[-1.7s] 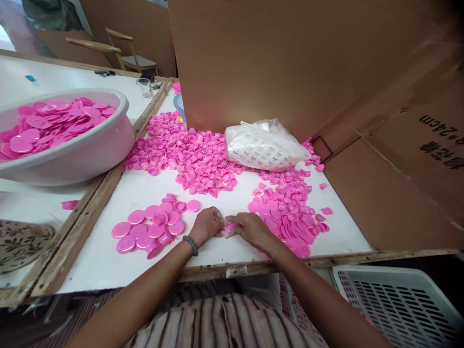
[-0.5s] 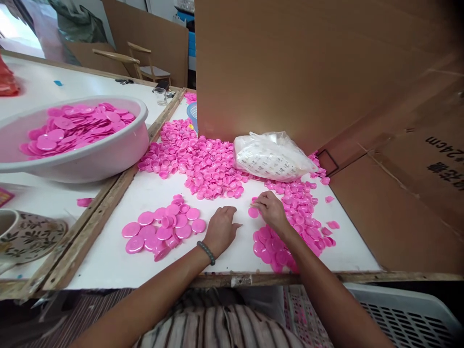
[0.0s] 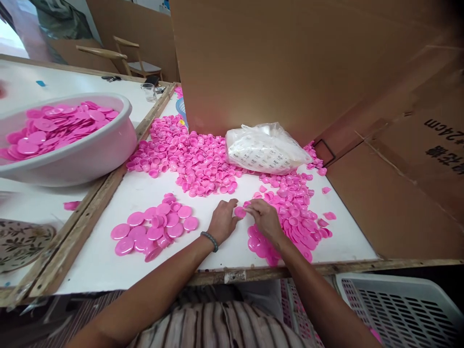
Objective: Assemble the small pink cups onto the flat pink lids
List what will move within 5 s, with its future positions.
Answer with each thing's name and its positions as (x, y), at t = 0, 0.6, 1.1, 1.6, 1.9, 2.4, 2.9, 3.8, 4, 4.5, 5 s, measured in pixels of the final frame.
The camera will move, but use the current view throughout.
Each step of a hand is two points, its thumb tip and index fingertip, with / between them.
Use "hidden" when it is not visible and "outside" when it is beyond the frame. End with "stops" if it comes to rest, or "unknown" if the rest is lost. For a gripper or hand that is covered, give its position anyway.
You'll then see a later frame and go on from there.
flat pink lid: (239, 212) (237, 212) (229, 225) (229, 226) (229, 225) (230, 225) (192, 215) (181, 210) stops
small pink cup: (246, 205) (239, 210) hidden hidden hidden hidden hidden hidden hidden hidden hidden
flat pink lid: hidden hidden hidden hidden hidden hidden hidden (234, 217) (234, 217) (222, 213) (220, 212)
small pink cup: hidden hidden hidden hidden hidden hidden hidden (242, 203) (241, 204) (222, 210) (221, 210)
left hand: (239, 216)/(239, 203) (239, 216)/(239, 201) (231, 219)/(225, 217) (233, 219)/(221, 218) (230, 217)/(223, 221) (232, 224)/(223, 221) (193, 210)/(190, 210) (222, 213)/(228, 213) (224, 216)/(227, 211) (221, 215)/(221, 200) (218, 216)/(218, 201)
right hand: (247, 208)/(242, 210) (246, 215)/(237, 216) (234, 219)/(228, 213) (230, 227)/(227, 222) (229, 230)/(228, 220) (231, 230)/(234, 227) (249, 213)/(249, 210) (240, 200)/(241, 203) (242, 207)/(241, 210) (230, 211)/(225, 218) (227, 213)/(221, 216)

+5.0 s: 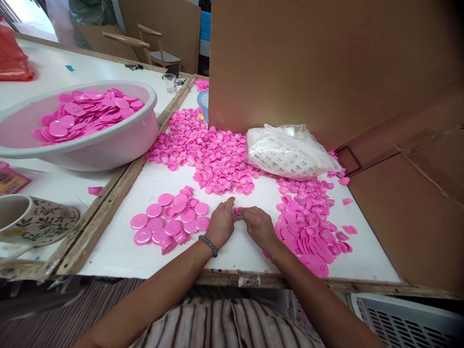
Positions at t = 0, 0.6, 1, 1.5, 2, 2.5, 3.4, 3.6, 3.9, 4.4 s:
flat pink lid: (236, 213) (238, 209) (238, 209) (240, 217) (236, 213) (241, 222) (188, 197) (176, 206) hidden hidden
small pink cup: hidden hidden hidden hidden hidden hidden hidden hidden (281, 206) (259, 206)
left hand: (233, 216)/(235, 201) (234, 215)/(237, 203) (235, 215)/(236, 200) (241, 213)/(233, 211) (235, 215)/(230, 215) (243, 221)/(233, 214) (188, 197)/(181, 195) (186, 201)/(179, 199) (236, 214)/(234, 208) (245, 218)/(246, 211)
right hand: (244, 215)/(236, 217) (247, 210)/(241, 214) (246, 212)/(239, 215) (244, 210)/(238, 204) (237, 217)/(239, 218) (239, 228)/(241, 226) (253, 223)/(248, 223) (252, 215)/(246, 210) (284, 207)/(278, 203) (256, 208)/(252, 201)

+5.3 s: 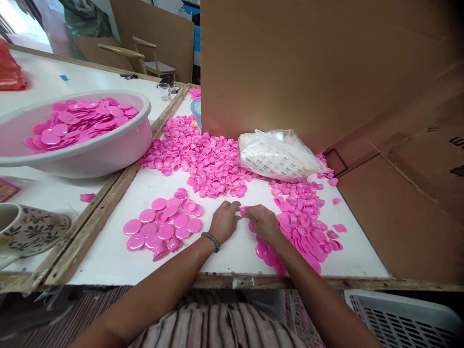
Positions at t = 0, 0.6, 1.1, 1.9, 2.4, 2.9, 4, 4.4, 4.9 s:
flat pink lid: (241, 211) (239, 216) (237, 219) (236, 218) (227, 219) hidden (159, 204) stops
flat pink lid: hidden hidden hidden hidden (253, 228) (237, 219) (234, 219) stops
small pink cup: hidden hidden hidden hidden hidden (244, 194) (234, 216) stops
left hand: (239, 217)/(241, 207) (239, 219)/(238, 212) (241, 215)/(230, 211) (242, 222)/(231, 213) (230, 223)/(224, 217) unknown
right hand: (250, 213)/(246, 219) (244, 210)/(242, 209) (243, 220)/(237, 220) (240, 221)/(237, 223) (262, 222)/(260, 219) (245, 200)/(242, 198) (242, 218)/(239, 225) stops

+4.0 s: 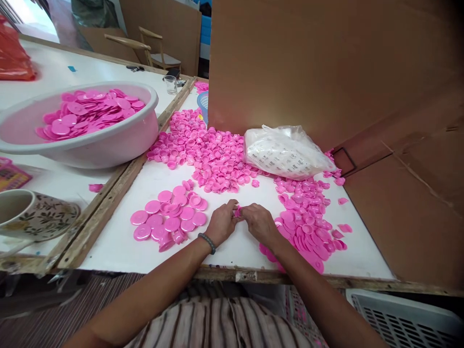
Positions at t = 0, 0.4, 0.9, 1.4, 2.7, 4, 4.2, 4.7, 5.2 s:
flat pink lid: (238, 214) (237, 214) (237, 213) (238, 212) (244, 222) (165, 194) stops
flat pink lid: hidden hidden hidden hidden hidden (252, 215) (252, 214) (249, 213) (239, 216)
small pink cup: (255, 183) (255, 183) (255, 183) (255, 183) (255, 183) (255, 183) (255, 183) (258, 203) (245, 210)
left hand: (240, 217)/(240, 207) (237, 219)/(239, 206) (236, 218)/(239, 208) (238, 219)/(239, 206) (246, 223)/(236, 215) (176, 203)/(171, 201) (218, 207)/(217, 206) (250, 219)/(249, 211) (238, 220)/(238, 211)
right hand: (246, 214)/(242, 221) (246, 215)/(242, 221) (247, 215)/(242, 221) (246, 214)/(242, 219) (243, 226)/(242, 222) (250, 205)/(247, 206) (257, 184)/(257, 179) (258, 202)/(260, 208) (247, 212)/(244, 216)

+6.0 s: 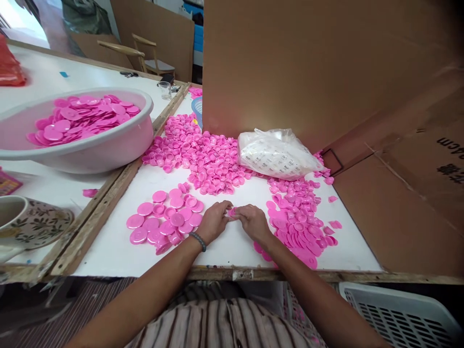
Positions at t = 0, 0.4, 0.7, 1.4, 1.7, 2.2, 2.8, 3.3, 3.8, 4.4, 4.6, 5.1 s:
flat pink lid: (232, 214) (234, 215) (233, 216) (233, 216) (235, 215) (201, 207) (159, 198) stops
flat pink lid: hidden hidden hidden hidden hidden (230, 206) (219, 198) (228, 217) stops
small pink cup: hidden hidden hidden hidden hidden hidden hidden hidden (238, 198) (239, 202) (231, 208) (228, 211)
right hand: (237, 214)/(233, 217) (234, 216)/(230, 210) (234, 217)/(229, 211) (236, 219)/(232, 219) (238, 218)/(235, 206) (239, 212)/(240, 207) (221, 201)/(223, 201) (236, 196)/(235, 202) (242, 196)/(239, 198) (240, 204)/(236, 208) (237, 212)/(229, 215) (234, 217)/(226, 216)

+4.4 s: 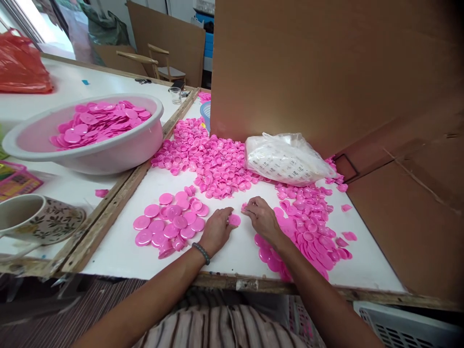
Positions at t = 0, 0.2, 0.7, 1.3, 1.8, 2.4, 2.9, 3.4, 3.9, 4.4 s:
flat pink lid: (234, 220) (233, 220) (232, 220) (239, 224) (237, 225) (239, 229) (198, 215) hidden hidden hidden
small pink cup: (244, 208) (236, 214) (233, 217) hidden hidden hidden hidden hidden hidden hidden
left hand: (233, 224)/(234, 211) (234, 223)/(234, 211) (232, 224)/(236, 215) (242, 221)/(233, 219) (240, 223)/(231, 219) (237, 228)/(232, 220) (201, 218)/(199, 216) (178, 217)/(179, 213) (197, 222)/(205, 225) (89, 202)/(102, 194)
right hand: (245, 210)/(241, 214) (241, 218)/(233, 221) (239, 223)/(230, 222) (243, 228)/(235, 221) (238, 226)/(236, 225) (239, 233)/(238, 230) (233, 197)/(235, 204) (225, 199)/(229, 205) (192, 236)/(195, 235) (207, 244)/(204, 236)

